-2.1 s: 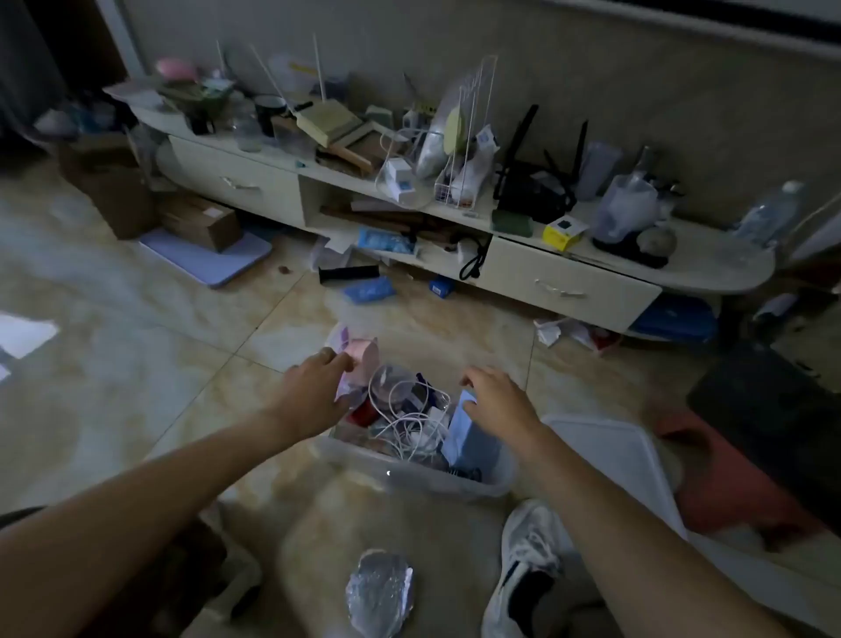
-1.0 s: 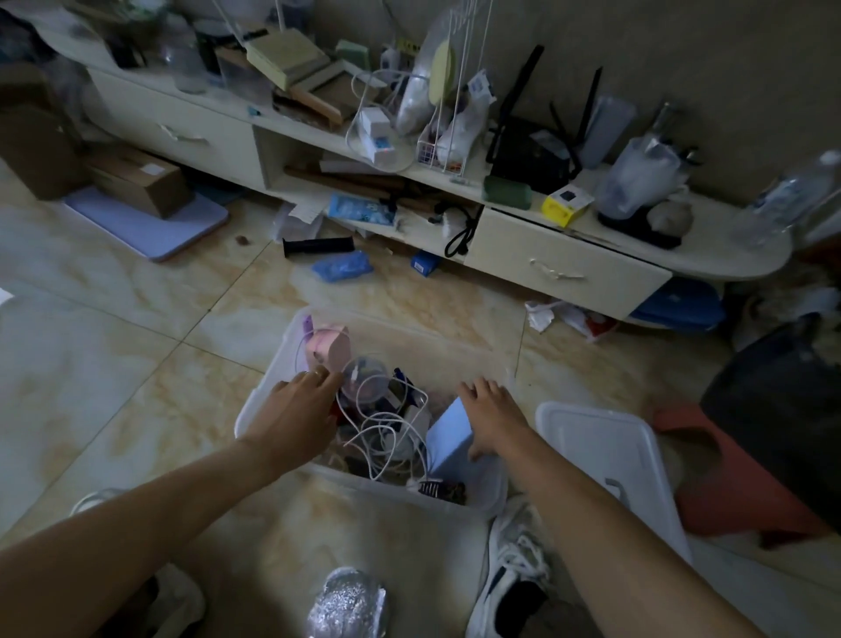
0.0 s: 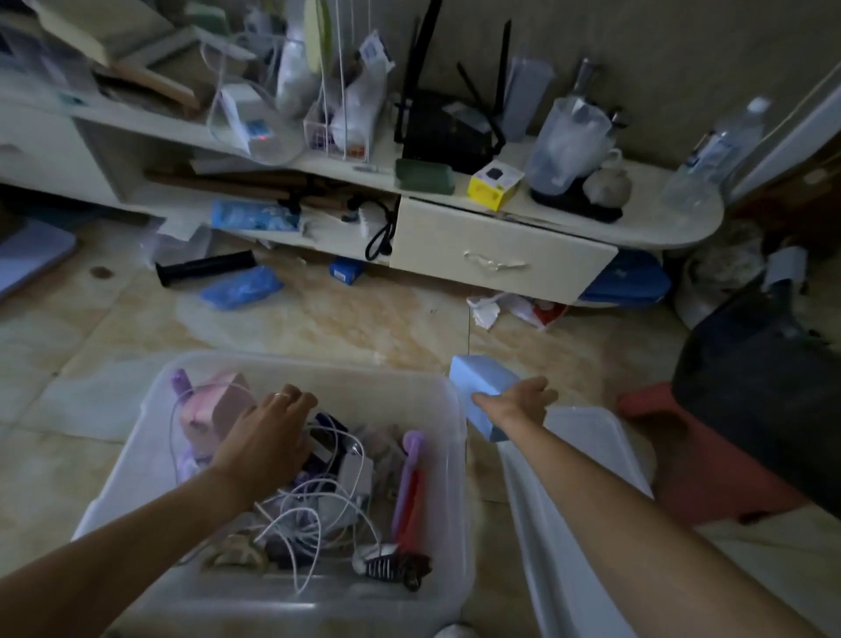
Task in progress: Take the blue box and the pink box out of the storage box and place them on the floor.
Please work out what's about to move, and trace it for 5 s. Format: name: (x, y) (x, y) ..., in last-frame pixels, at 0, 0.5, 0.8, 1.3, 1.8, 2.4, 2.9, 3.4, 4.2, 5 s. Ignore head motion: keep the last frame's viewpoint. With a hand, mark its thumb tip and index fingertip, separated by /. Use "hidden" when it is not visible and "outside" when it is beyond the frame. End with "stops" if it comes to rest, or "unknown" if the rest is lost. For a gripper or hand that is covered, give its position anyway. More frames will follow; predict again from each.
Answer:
light blue box: (484, 392) (469, 434) (475, 442) (456, 456) stops
pink square box: (215, 410) (215, 410) (215, 410) (215, 410) (215, 410) (203, 396) (320, 349) (448, 331) (473, 429) (443, 396)
clear plastic storage box: (289, 489) (289, 489) (289, 489) (289, 489) (311, 491) (282, 445) (270, 424) (279, 397) (262, 404) (263, 400)
left hand: (306, 441)/(312, 408) (307, 467)/(314, 435) (300, 465)/(304, 434) (227, 444)/(230, 401) (139, 461)/(133, 441) (98, 440)/(100, 443) (102, 412)/(98, 419) (286, 396)/(278, 380) (338, 515)/(366, 485) (340, 510)/(346, 516)
right hand: (474, 396)/(528, 389) (479, 445)/(499, 443) (469, 465)/(497, 465) (486, 404)/(505, 405) (251, 408)/(244, 401) (177, 411)/(208, 378) (344, 337)/(350, 334) (472, 333)/(466, 328) (444, 450)/(483, 428) (435, 416)/(454, 381)

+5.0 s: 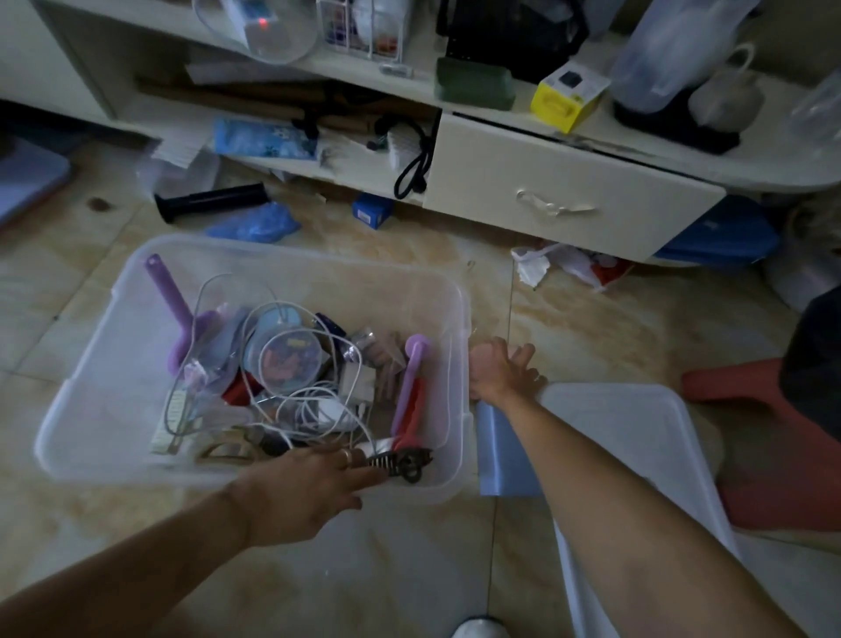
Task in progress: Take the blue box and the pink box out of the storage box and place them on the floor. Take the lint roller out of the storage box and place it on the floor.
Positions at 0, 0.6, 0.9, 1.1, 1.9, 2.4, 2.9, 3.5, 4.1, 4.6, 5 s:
pink square box: (481, 368) (502, 386) stops
purple lint roller with white roll: (411, 371) (411, 371) (411, 368) (406, 347) (357, 325) (378, 338) (332, 338) (393, 317) (416, 293) (431, 275) (424, 280)
purple lint roller with bare cardboard core: (184, 320) (184, 320) (184, 320) (184, 320) (172, 309) (245, 326) (287, 347) (382, 350) (401, 335) (414, 319) (413, 325)
clear plastic storage box: (269, 368) (276, 365) (278, 361) (281, 366) (288, 377) stops
left hand: (357, 505)/(363, 507) (371, 491)/(400, 454) (370, 487)/(397, 454) (367, 490)/(394, 458) (212, 315)/(159, 298) (249, 329)/(247, 319) (288, 433)/(317, 409) (204, 393)/(201, 378) (234, 426)/(193, 372) (206, 398)/(173, 390) (205, 383)/(176, 373)
right hand: (469, 388)/(493, 349) (436, 248)/(432, 254) (394, 372)/(396, 334) (410, 327)/(410, 324) (363, 357)/(357, 326) (376, 378)/(365, 366) (312, 281)/(307, 312) (364, 352)/(389, 322) (391, 338)/(411, 325) (408, 324)/(429, 306) (402, 333)/(425, 307)

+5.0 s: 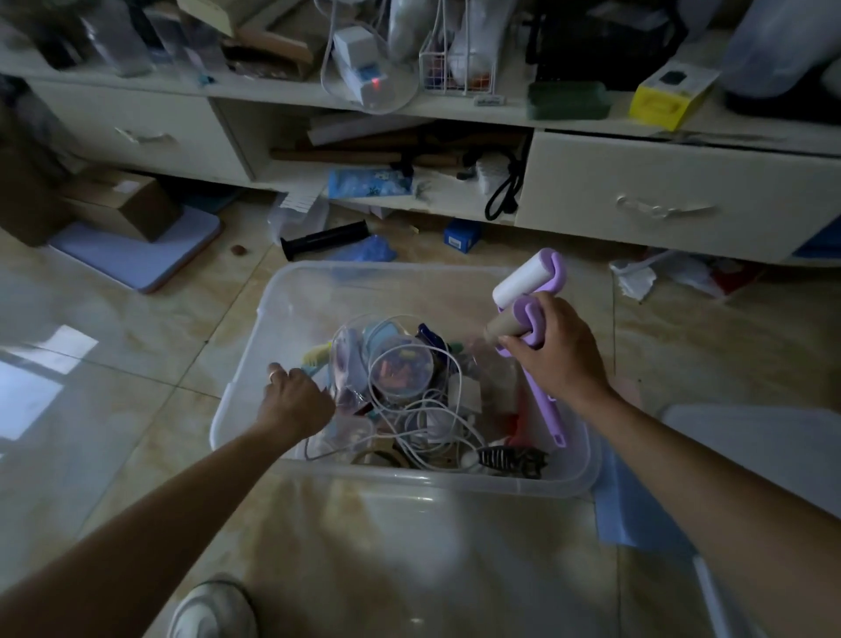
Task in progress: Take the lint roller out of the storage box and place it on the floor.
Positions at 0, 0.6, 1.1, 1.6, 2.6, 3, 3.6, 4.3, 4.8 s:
purple lint roller with white roll: (531, 283) (516, 295) (537, 284) (524, 291) (468, 322) (467, 332) (533, 292) (548, 609) (526, 539)
purple lint roller with bare cardboard core: (516, 333) (506, 342) (516, 332) (511, 340) (471, 361) (458, 375) (500, 349) outside (510, 573)
red lint roller: (513, 431) (513, 431) (521, 436) (496, 430) (440, 386) (431, 370) (444, 330) (473, 605) (464, 549)
blue brush with yellow sponge head: (317, 358) (331, 332) (322, 353) stops
left hand: (323, 392)/(299, 383) (334, 380)/(337, 385) (522, 437)/(525, 433) (468, 450)/(487, 419) (437, 393)/(441, 379) (439, 385)/(432, 333) (450, 362)/(428, 303) outside/(445, 597) (472, 603)/(442, 541)
right hand: (506, 341)/(529, 315) (493, 349)/(519, 324) (508, 337)/(532, 316) (504, 345)/(523, 323) (448, 381)/(458, 360) (444, 407)/(451, 357) (441, 388)/(493, 306) outside/(524, 591) (487, 577)/(514, 546)

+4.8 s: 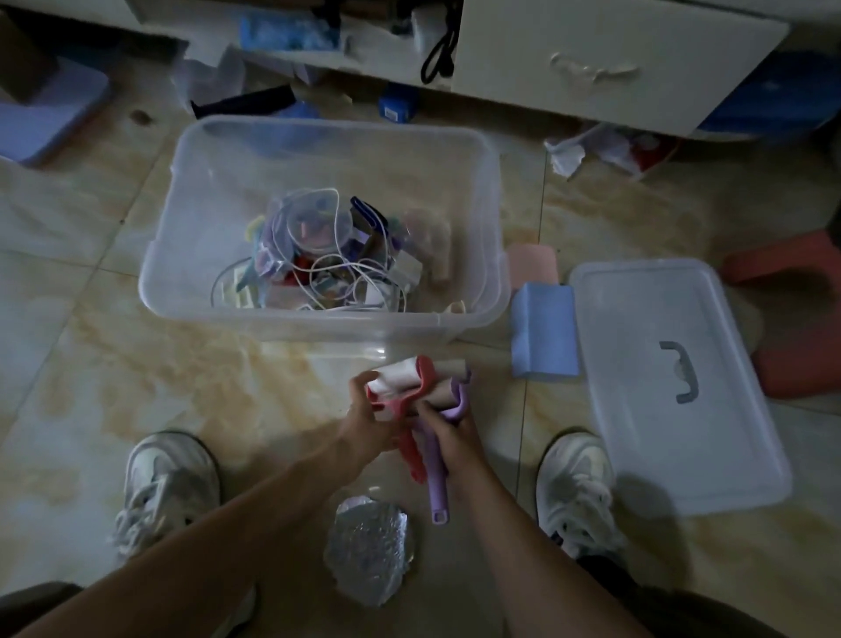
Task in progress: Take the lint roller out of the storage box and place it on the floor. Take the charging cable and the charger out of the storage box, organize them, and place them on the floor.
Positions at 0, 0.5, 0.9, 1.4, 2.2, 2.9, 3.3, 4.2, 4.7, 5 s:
purple lint roller with bare cardboard core: (439, 404) (441, 394) (461, 386) (434, 394) (441, 401) stops
red lint roller: (401, 391) (396, 381) (379, 381) stops
white charger with cable: (405, 271) (405, 271) (405, 271) (405, 271) (405, 271) (399, 271) (349, 194) (303, 196) outside (240, 101)
left hand: (405, 422)/(380, 382) (397, 403)/(373, 373) (396, 408)/(370, 389) (394, 394)/(389, 381) (332, 280)/(331, 297) (301, 270)/(311, 281) (291, 198)/(289, 169) (339, 157)/(340, 167) outside (265, 78)/(215, 59)
right hand: (418, 403)/(441, 380) (427, 388)/(449, 378) (479, 382)/(477, 387) (453, 369)/(452, 369) (402, 288)/(411, 312) (401, 273)/(393, 277) (366, 205)/(363, 182) (337, 123)/(332, 115) (325, 193)/(329, 219) (270, 133)/(279, 156)

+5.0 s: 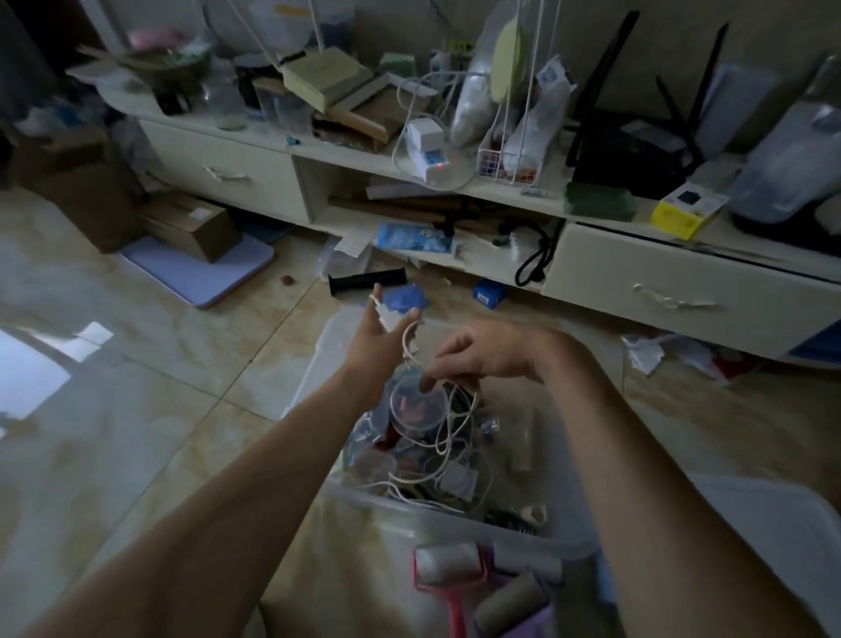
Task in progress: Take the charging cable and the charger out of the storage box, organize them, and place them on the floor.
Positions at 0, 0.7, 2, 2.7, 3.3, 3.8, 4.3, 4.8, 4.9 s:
white charger with cable: (392, 320) (358, 336) (405, 382) (399, 374) (397, 375) (357, 361) (273, 375) (252, 366) (301, 345)
left hand: (418, 312)/(379, 288) (359, 312)/(370, 304) (424, 366)/(447, 372) (427, 371)/(408, 380) (420, 352)/(432, 365) (375, 366)/(367, 368) (299, 348)/(291, 376) (277, 335)/(268, 365) (326, 332)/(321, 350)
right hand: (424, 368)/(425, 382) (458, 400)/(440, 410) (439, 366)/(441, 390) (433, 381)/(434, 393) (426, 396)/(434, 406) (477, 386)/(480, 403) (608, 381)/(596, 392) (639, 399)/(665, 407) (586, 382)/(631, 368)

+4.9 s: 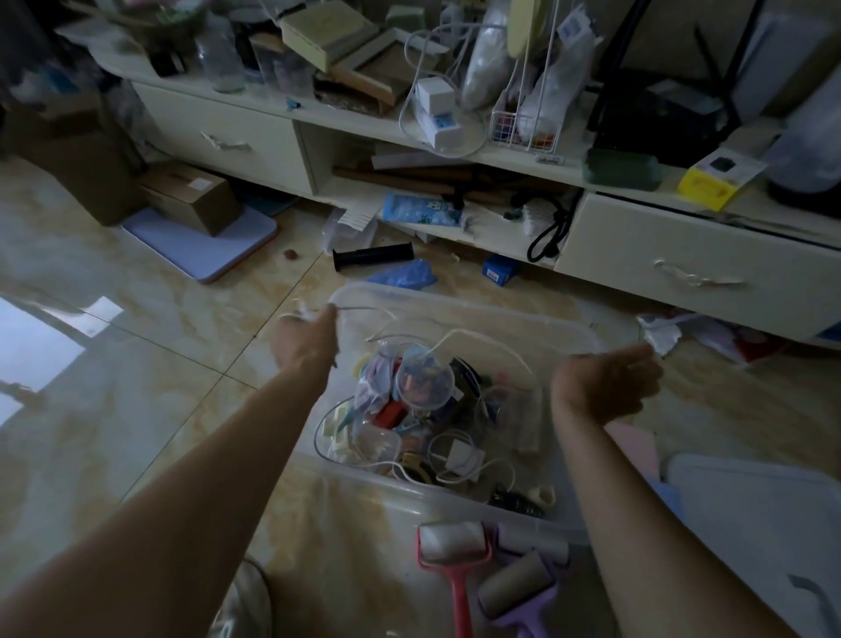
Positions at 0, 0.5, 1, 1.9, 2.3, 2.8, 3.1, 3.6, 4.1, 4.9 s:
white charger with cable: (302, 320) (336, 313) (322, 325) (364, 304) (418, 359) (382, 302) (407, 364) (383, 337) (417, 346) (377, 376)
left hand: (328, 306)/(323, 325) (370, 307)/(361, 322) (335, 309)/(340, 325) (397, 309)/(381, 284) (454, 364)/(431, 381) (409, 311)/(404, 282) (441, 362)/(417, 385) (401, 317)/(431, 304) (439, 360)/(439, 349) (401, 414)/(379, 403)
right hand: (602, 363)/(651, 348) (439, 365)/(444, 372) (504, 379)/(548, 354) (417, 416)/(436, 406) (447, 345)/(445, 341) (427, 411)/(427, 407) (438, 398)/(427, 387) (466, 367)/(456, 375) (435, 374)/(437, 396) (550, 326)/(538, 328)

